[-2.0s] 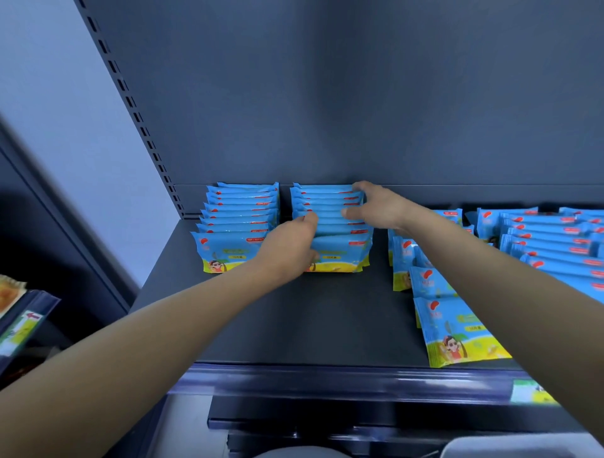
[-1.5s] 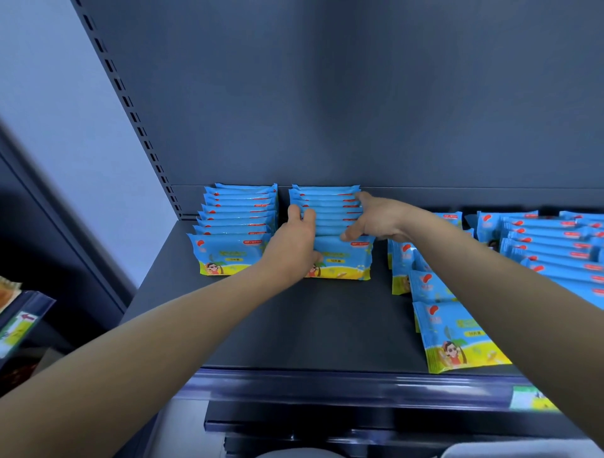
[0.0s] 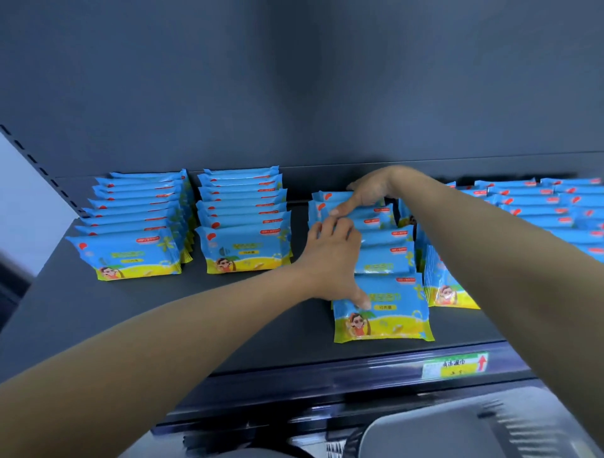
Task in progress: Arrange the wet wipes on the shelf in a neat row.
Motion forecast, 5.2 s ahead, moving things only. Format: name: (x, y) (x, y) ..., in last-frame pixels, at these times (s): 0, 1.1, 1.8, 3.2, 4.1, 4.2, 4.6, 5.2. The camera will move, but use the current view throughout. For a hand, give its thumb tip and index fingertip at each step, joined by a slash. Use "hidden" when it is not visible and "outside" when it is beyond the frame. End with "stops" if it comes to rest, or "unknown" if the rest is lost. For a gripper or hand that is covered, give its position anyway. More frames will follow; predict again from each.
stack of blue wet wipes packs: (373, 267) (345, 212) (338, 207) (336, 211) stops
left hand: (371, 304)/(355, 240) (340, 234)/(328, 188) (327, 247)/(321, 179) (343, 238)/(316, 177) (332, 242)/(313, 172) (334, 239)/(315, 171) (335, 236)/(312, 168) (333, 234)/(307, 168)
right hand: (327, 220)/(348, 222) (364, 158)/(352, 152) (361, 177)/(350, 181) (353, 184)/(349, 189) (355, 170)/(354, 180) (358, 166)/(356, 178) (363, 168)/(360, 174) (362, 164)/(353, 173)

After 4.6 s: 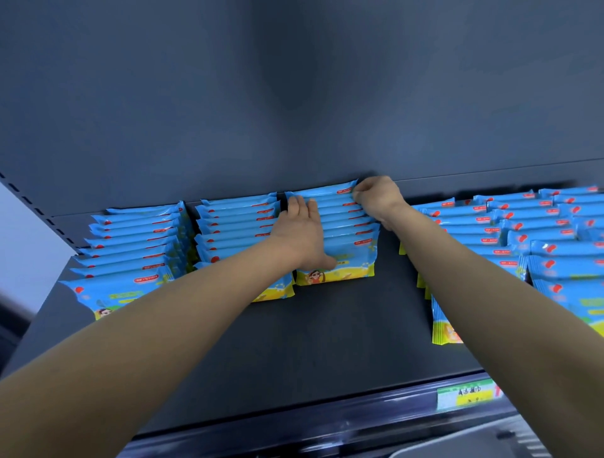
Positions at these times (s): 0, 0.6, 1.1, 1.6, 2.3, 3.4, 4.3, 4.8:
stack of blue wet wipes packs: (465, 271) (465, 271) (465, 271) (465, 271) (465, 271) (473, 278) (457, 264) (456, 257)
left hand: (337, 261)/(310, 194) (336, 260)/(305, 194) (339, 260)/(320, 200) (269, 293)/(272, 215) (257, 289)/(258, 216) (481, 315)/(470, 240) (469, 295)/(446, 224) (470, 289)/(444, 226)
right hand: (361, 189)/(359, 195) (360, 187)/(352, 195) (357, 189)/(356, 196) (317, 258)/(309, 201) (333, 261)/(320, 203) (503, 259)/(492, 219) (415, 213)/(428, 223) (419, 212)/(426, 211)

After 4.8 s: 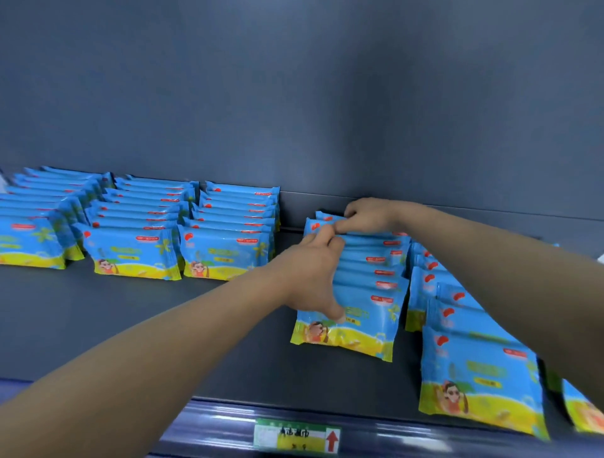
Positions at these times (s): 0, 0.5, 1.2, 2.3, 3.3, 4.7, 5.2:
stack of blue wet wipes packs: (355, 283) (324, 248) (327, 246) (328, 246) (327, 245) (362, 257) (362, 257)
stack of blue wet wipes packs: (467, 330) (467, 330) (467, 330) (467, 330) (467, 330) (480, 333) (474, 309)
left hand: (344, 317)/(343, 246) (324, 268)/(318, 215) (316, 279)/(317, 203) (316, 285)/(315, 205) (305, 267)/(314, 211) (482, 372)/(464, 298) (476, 345)/(458, 288)
right hand: (330, 228)/(349, 233) (367, 203)/(368, 206) (349, 203)/(341, 195) (370, 208)/(365, 217) (343, 251)/(344, 249) (507, 277)/(493, 249) (512, 244)/(497, 232)

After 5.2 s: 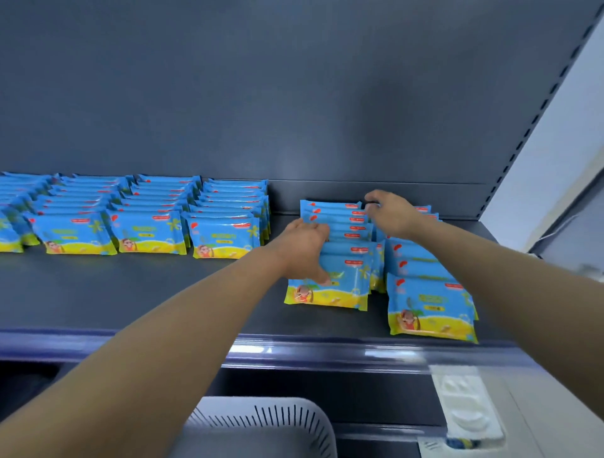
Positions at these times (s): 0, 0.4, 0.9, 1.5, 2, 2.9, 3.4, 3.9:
stack of blue wet wipes packs: (335, 255) (336, 253) (335, 248) (313, 215) stops
left hand: (331, 280)/(325, 241) (329, 275)/(328, 221) (328, 272)/(322, 234) (302, 241)/(298, 201) (309, 243)/(293, 191) (312, 244)/(285, 184) (319, 244)/(282, 185) (316, 241)/(283, 195)
right hand: (368, 204)/(366, 197) (335, 200)/(349, 191) (311, 211)/(344, 217) (338, 178)/(337, 181) (332, 185)/(328, 187) (340, 192)/(330, 194) (340, 194)/(330, 197) (344, 188)/(332, 195)

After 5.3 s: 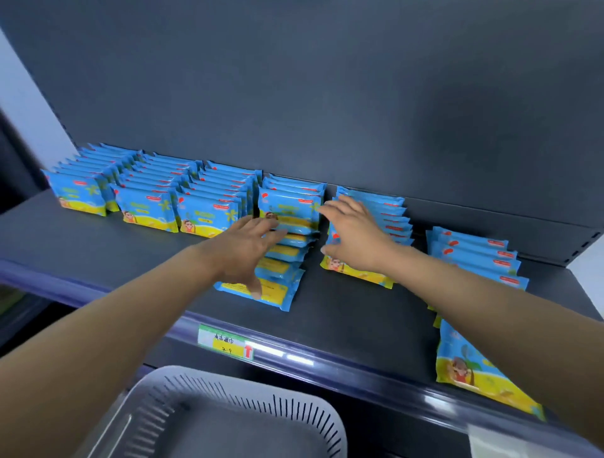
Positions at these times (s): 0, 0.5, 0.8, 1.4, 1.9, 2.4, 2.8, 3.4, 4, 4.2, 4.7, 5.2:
stack of blue wet wipes packs: (279, 241) (268, 230) (268, 217) (276, 219) (283, 214) (285, 217) (284, 216) (287, 218) (285, 217) (284, 217) stops
left hand: (265, 294)/(286, 225) (251, 269)/(260, 232) (260, 220)/(255, 198) (267, 243)/(258, 194) (277, 238)/(257, 192) (274, 236)/(251, 189) (271, 235)/(253, 192) (272, 238)/(256, 191) (310, 251)/(329, 202) (306, 250)/(322, 203) (261, 242)/(267, 191) (264, 239)/(271, 189)
right hand: (322, 243)/(319, 205) (301, 253)/(281, 220) (298, 212)/(287, 196) (318, 205)/(304, 204) (338, 198)/(321, 194) (330, 209)/(323, 210) (324, 207)/(312, 212) (368, 194)/(350, 195) (369, 201)/(359, 200) (370, 201)/(361, 199) (369, 203)/(363, 205) (370, 211)/(372, 203)

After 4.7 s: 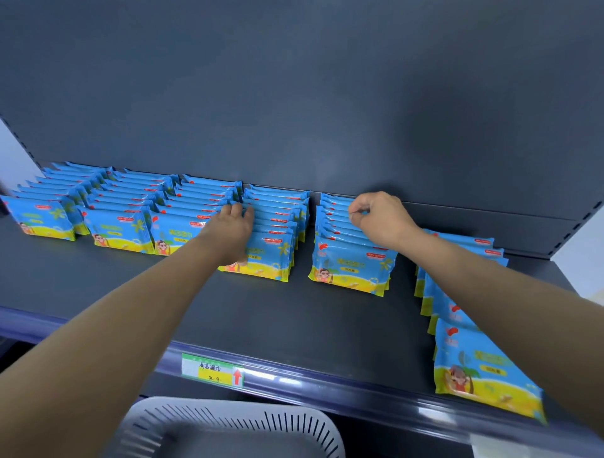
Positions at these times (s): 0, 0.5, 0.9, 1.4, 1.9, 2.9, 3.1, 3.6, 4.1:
stack of blue wet wipes packs: (475, 323) (475, 323) (475, 323) (475, 323) (475, 323) (475, 319) (475, 304) (464, 284) (455, 254)
left hand: (246, 257)/(249, 204) (249, 254)/(253, 201) (333, 272)/(338, 213) (349, 271)/(324, 201) (342, 272)/(328, 209) (481, 375)/(481, 298) (481, 346)/(469, 292) (475, 322)/(458, 253) (454, 282)/(442, 229)
right hand: (355, 210)/(348, 213) (357, 218)/(357, 210) (377, 278)/(395, 218) (372, 270)/(375, 240) (379, 265)/(376, 235) (482, 260)/(494, 246) (475, 243)/(478, 252) (466, 244)/(464, 247) (476, 216)/(468, 227)

